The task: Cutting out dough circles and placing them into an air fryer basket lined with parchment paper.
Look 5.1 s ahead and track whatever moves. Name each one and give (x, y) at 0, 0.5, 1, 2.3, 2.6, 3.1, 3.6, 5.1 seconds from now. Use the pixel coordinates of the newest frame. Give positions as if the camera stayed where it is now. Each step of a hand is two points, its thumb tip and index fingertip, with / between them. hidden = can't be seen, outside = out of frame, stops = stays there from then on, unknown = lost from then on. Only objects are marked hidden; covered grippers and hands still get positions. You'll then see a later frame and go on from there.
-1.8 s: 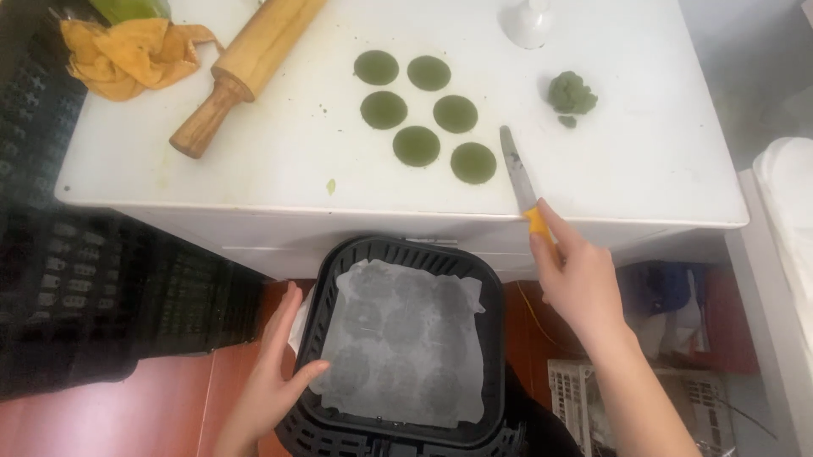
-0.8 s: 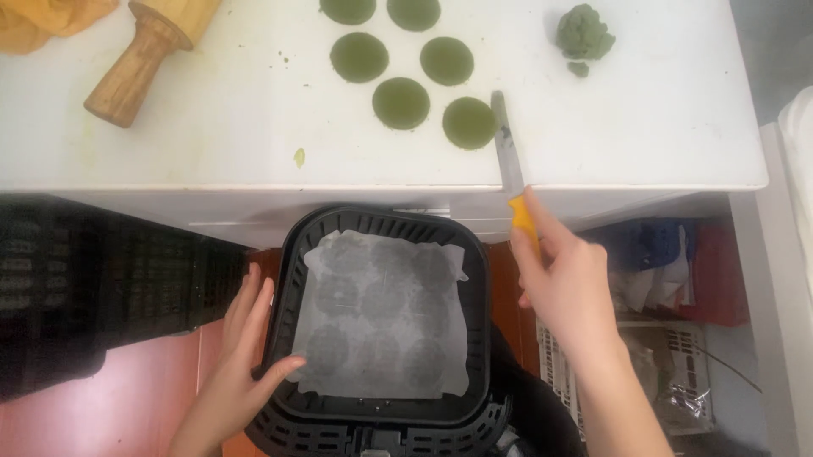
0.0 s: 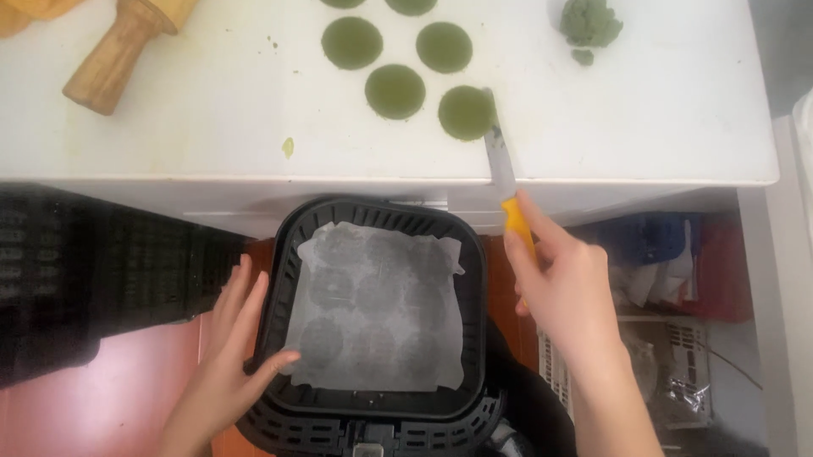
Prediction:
knife with yellow handle: (507, 193) (499, 187) (509, 190) (549, 145) (566, 110) (579, 109) stops
green dough circle: (466, 113) (466, 113) (460, 107) (447, 102) (451, 102) (448, 108) (448, 83) (410, 283)
left hand: (300, 353)/(265, 274) (412, 224)/(422, 176) (466, 153)/(456, 97) (451, 123)/(442, 127) (454, 120)/(444, 124) (437, 121)/(427, 102) (416, 144)/(414, 92) (412, 253)/(416, 263)
right hand: (508, 238)/(521, 192) (501, 230)/(517, 182) (519, 236)/(525, 189) (580, 190)/(591, 151) (574, 140)/(591, 101) (460, 129)/(454, 104) (450, 89)/(451, 78) (484, 324)/(479, 305)

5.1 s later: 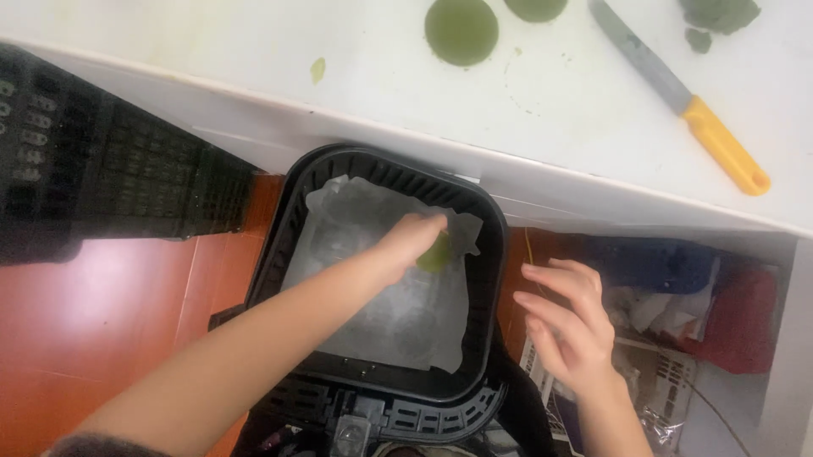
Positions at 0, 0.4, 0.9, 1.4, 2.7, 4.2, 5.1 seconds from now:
knife with yellow handle: (687, 105) (687, 105) (687, 105) (687, 105) (660, 112) (580, 107) (633, 96)
green dough circle: (434, 251) hidden hidden hidden (461, 235) stops
green dough circle: (535, 4) (535, 4) (535, 4) (535, 4) (535, 4) (535, 4) outside
left hand: (441, 221)/(441, 233) (453, 216)/(453, 221) (453, 214)/(454, 217) (452, 214)/(437, 198) (379, 155)/(406, 98) (357, 9)/outside (556, 33)/outside
right hand: (522, 314)/(520, 293) (543, 310)/(536, 296) (565, 307)/(557, 292) (574, 310)/(570, 293) (650, 144)/(693, 107) (575, 128)/(618, 82) (641, 118)/(653, 87)

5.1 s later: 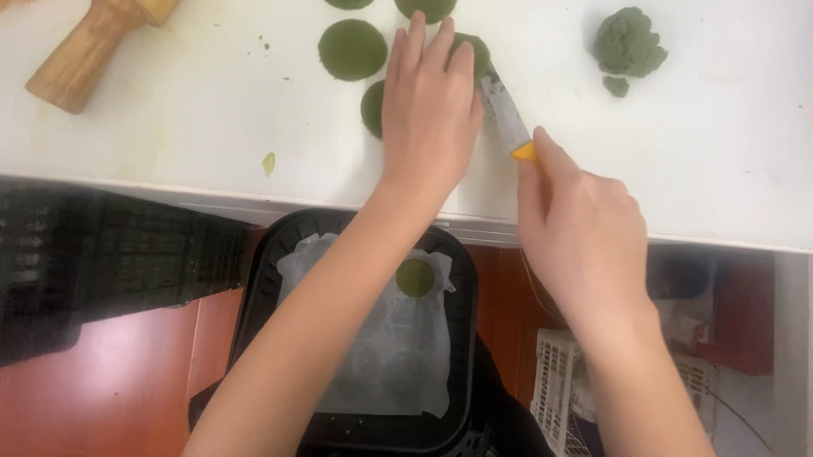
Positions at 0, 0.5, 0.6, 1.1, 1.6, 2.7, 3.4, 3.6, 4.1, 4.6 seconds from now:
knife with yellow handle: (521, 145) (586, 129) (599, 127) (601, 128) (607, 113) stops
green dough circle: (465, 58) (463, 50) (459, 46) (405, 4) hidden (429, 315) (420, 314) (423, 313) stops
left hand: (461, 90)/(458, 46) (452, 71)/(443, 89) (451, 59)/(439, 78) outside (496, 154)/(499, 118) (392, 285)/(429, 282) (414, 281)/(418, 291) (421, 282)/(423, 293) (423, 288)/(422, 301) (426, 298)/(426, 292)
right hand: (527, 165)/(539, 134) (594, 154)/(606, 125) (604, 154)/(616, 125) (609, 159)/(628, 135) (567, 214)/(523, 150) (508, 326)/(459, 262) (622, 334)/(582, 264) (626, 333)/(585, 263) (637, 338)/(592, 276) (643, 345)/(597, 288)

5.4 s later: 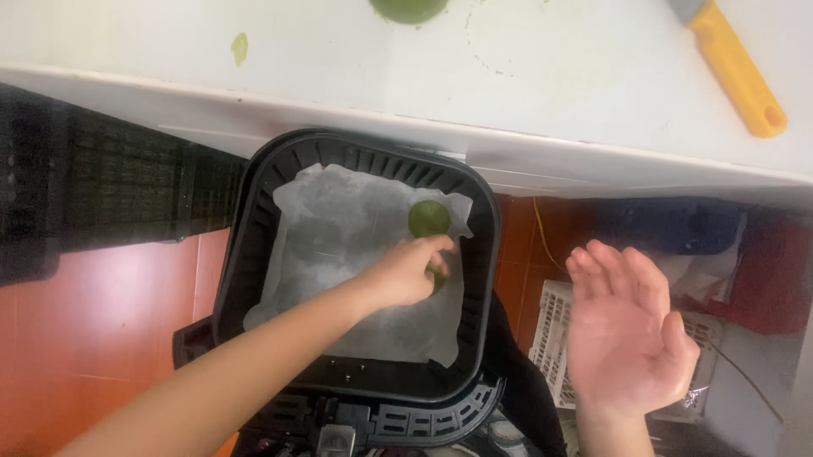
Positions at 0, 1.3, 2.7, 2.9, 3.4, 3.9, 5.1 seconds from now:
knife with yellow handle: (697, 13) (697, 13) outside outside outside outside outside
green dough circle: (433, 275) (424, 275) (415, 288) stops
left hand: (425, 278)/(452, 252) (410, 303)/(421, 263) outside outside outside outside outside
right hand: (678, 323)/(630, 268) (752, 245)/(770, 195) (516, 1)/outside (512, 6)/outside (509, 14)/outside outside outside

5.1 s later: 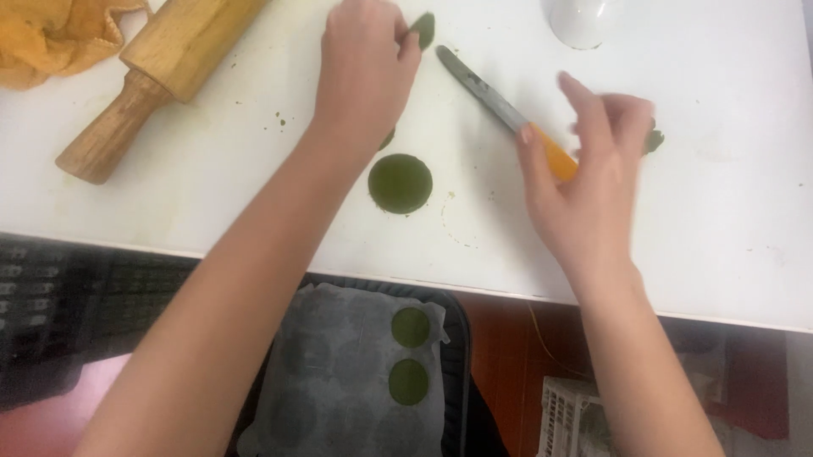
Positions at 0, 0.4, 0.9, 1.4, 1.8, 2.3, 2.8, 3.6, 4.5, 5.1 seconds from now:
green dough circle: (420, 32) (464, 112) (399, 359) (378, 426) (382, 443) (407, 438) (412, 441) (410, 438) (403, 444) outside
left hand: (413, 39)/(399, 48) (434, 136)/(429, 97) (324, 328)/(390, 302) (325, 385)/(384, 366) (370, 396)/(397, 397) (414, 420)/(420, 414) (415, 431)/(422, 423) (418, 454)/(418, 411) (381, 453)/(400, 418) (331, 383)/(359, 336)
right hand: (523, 132)/(561, 82) (551, 85)/(446, 101) (487, 355)/(406, 305) (444, 424)/(398, 362) (572, 413)/(509, 349) (628, 403)/(560, 345) (637, 404)/(562, 357) (636, 427)/(553, 386) (653, 444)/(567, 402) (633, 261)/(667, 220)

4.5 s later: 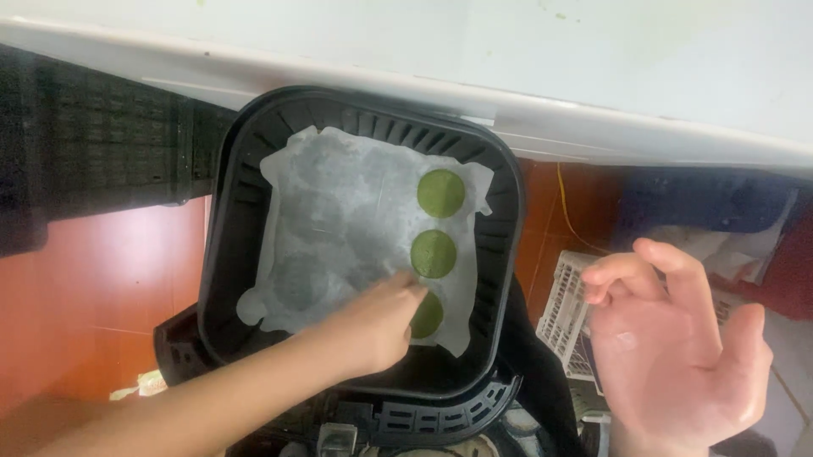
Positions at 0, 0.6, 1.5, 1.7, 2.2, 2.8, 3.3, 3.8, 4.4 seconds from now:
knife with yellow handle: outside outside outside outside (535, 79) (504, 71) (503, 53) (493, 65) (476, 71)
left hand: (397, 323)/(418, 291) (341, 235)/(377, 178) (280, 62)/outside (201, 58)/outside (224, 95)/outside (249, 78)/outside (373, 21)/outside outside outside
right hand: (763, 314)/(643, 268) outside outside (638, 68)/outside (518, 120)/(562, 45) (494, 107)/(531, 29) (493, 109)/(516, 29) (481, 122)/(498, 45) (471, 147)/(491, 65)

